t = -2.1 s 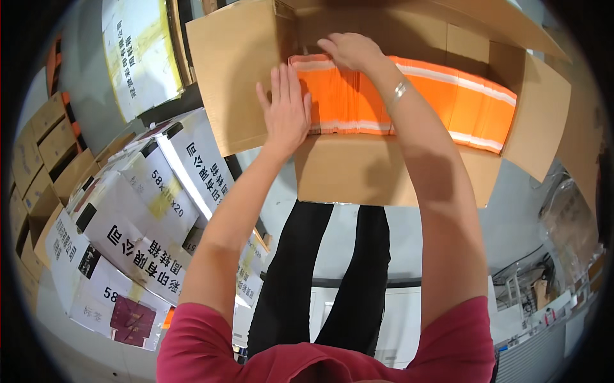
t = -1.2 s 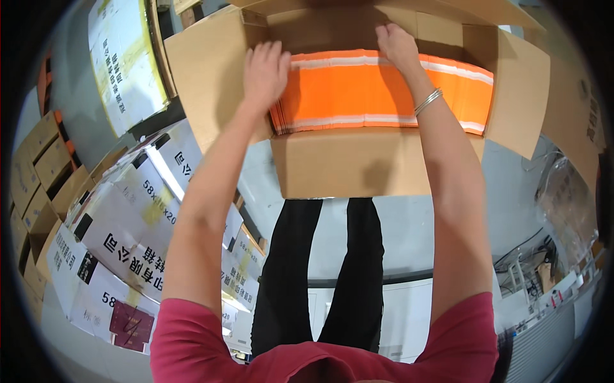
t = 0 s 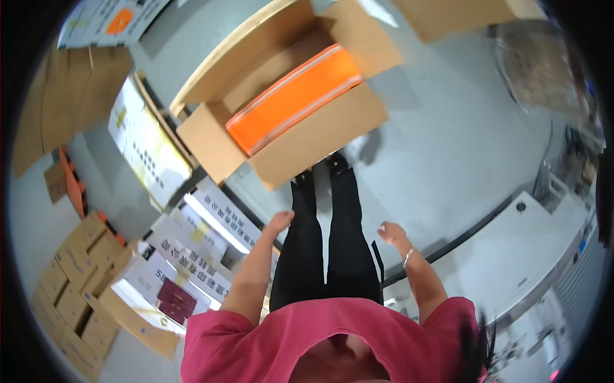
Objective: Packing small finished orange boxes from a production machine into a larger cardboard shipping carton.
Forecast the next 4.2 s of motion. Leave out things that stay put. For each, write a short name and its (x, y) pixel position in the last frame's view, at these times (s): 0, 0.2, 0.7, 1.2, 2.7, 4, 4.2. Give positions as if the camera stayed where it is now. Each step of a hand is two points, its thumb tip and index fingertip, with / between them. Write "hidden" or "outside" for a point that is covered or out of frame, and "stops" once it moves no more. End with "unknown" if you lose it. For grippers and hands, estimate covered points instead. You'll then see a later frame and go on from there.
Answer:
left hand: (293, 212)/(291, 218) (313, 218)/(305, 223) (357, 192)/(356, 183) (414, 300)/(416, 292) outside outside outside/(445, 382)
right hand: (379, 231)/(382, 227) (361, 249)/(364, 247) (373, 266)/(377, 258) (383, 323)/(384, 319) outside outside outside

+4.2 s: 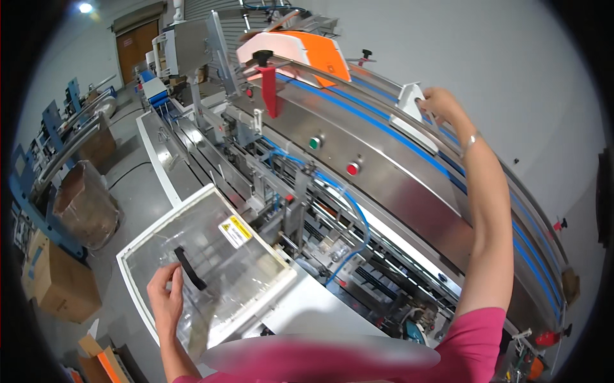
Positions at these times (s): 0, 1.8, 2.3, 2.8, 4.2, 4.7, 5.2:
left hand: (177, 272)/(177, 267) outside outside outside (528, 376)/(527, 374) (528, 366)/(525, 366) (528, 368)/(525, 366)
right hand: (420, 102)/(424, 106) outside outside outside unknown

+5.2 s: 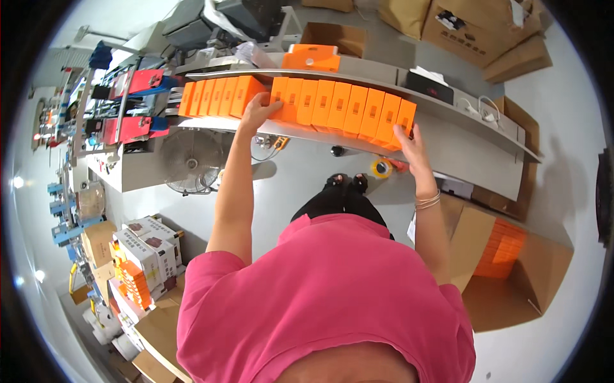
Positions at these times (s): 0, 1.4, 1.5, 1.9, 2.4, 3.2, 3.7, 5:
row of small orange boxes: (342, 110) (389, 137) (403, 151) (489, 304) (531, 289) (526, 289) (499, 234) (372, 113)
single small orange box: (323, 105) (367, 128) (381, 139) (495, 275) (512, 281) (530, 287) (504, 233) (351, 105)
left hand: (280, 102)/(272, 97) (297, 112)/(313, 103) (311, 114)/(329, 106) (481, 197)/(492, 211) (542, 251)/(538, 271) (530, 232)/(517, 240) (487, 177)/(463, 185) (308, 110)/(302, 111)
right hand: (396, 127)/(403, 120) (460, 182)/(464, 167) (466, 212)/(474, 199) outside unknown

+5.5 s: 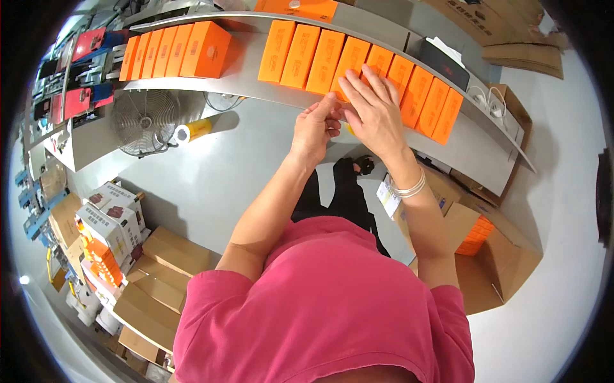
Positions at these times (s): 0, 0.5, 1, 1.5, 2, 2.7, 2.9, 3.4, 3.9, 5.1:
single small orange box: (351, 67) (349, 76) (346, 84) (345, 88) (342, 93) (333, 100) (335, 102) (296, 146) (302, 143) (286, 131)
left hand: (330, 96)/(334, 108) (331, 113)/(330, 116) (326, 117)/(322, 115) (314, 145)/(314, 148) (328, 130)/(319, 112) (308, 132)/(307, 132) (321, 134)/(305, 109) (306, 171)/(281, 132) (301, 168)/(286, 148) (243, 142)/(251, 138)
right hand: (349, 110)/(347, 82) (353, 111)/(347, 90) (348, 121)/(342, 101) (344, 126)/(340, 102) (342, 128)/(336, 106) (330, 133)/(327, 108) (330, 134)/(326, 108) (320, 156)/(314, 112) (335, 154)/(314, 120) (337, 137)/(308, 108)

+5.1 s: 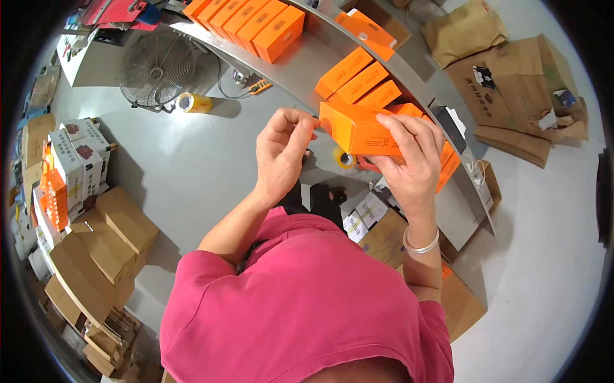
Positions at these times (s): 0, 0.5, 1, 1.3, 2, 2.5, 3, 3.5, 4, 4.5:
single small orange box: (363, 129) (351, 138) (181, 228) (110, 228) (72, 181) (58, 155) (46, 177) hidden hidden hidden
left hand: (306, 122)/(312, 123) (330, 163)/(328, 116) (204, 218)/(192, 200) (129, 230)/(127, 216) (83, 182)/(87, 178) (63, 155)/(66, 155) (74, 134)/(77, 135) (153, 167)/(157, 163) (252, 104)/(260, 97) (357, 54)/(357, 64)
right hand: (379, 152)/(384, 121) (365, 149)/(362, 119) (204, 194)/(184, 158) (132, 204)/(127, 190) (85, 146)/(91, 137) (93, 143)/(99, 134) (86, 155)/(92, 146) (119, 197)/(126, 189) (244, 212)/(256, 200) (441, 158)/(441, 151)

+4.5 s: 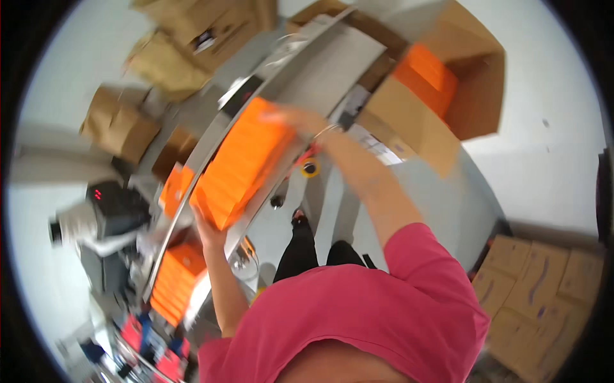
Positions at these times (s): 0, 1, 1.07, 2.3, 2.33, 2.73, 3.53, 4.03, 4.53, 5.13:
row of small orange boxes: (242, 163) (462, 56) (454, 58) (444, 78) (444, 78) (444, 78) hidden hidden hidden hidden
left hand: (192, 207)/(204, 196) (423, 36)/(424, 39) (417, 36)/(416, 40) (393, 127)/(390, 124) (396, 129)/(393, 125) (327, 209)/(317, 207) (343, 313)/(347, 312) outside outside outside
right hand: (266, 115)/(266, 106) (500, 67)/(503, 67) (489, 73)/(496, 76) (423, 120)/(427, 120) (431, 127)/(432, 126) (384, 51)/(395, 39) (320, 335)/(319, 338) outside outside outside

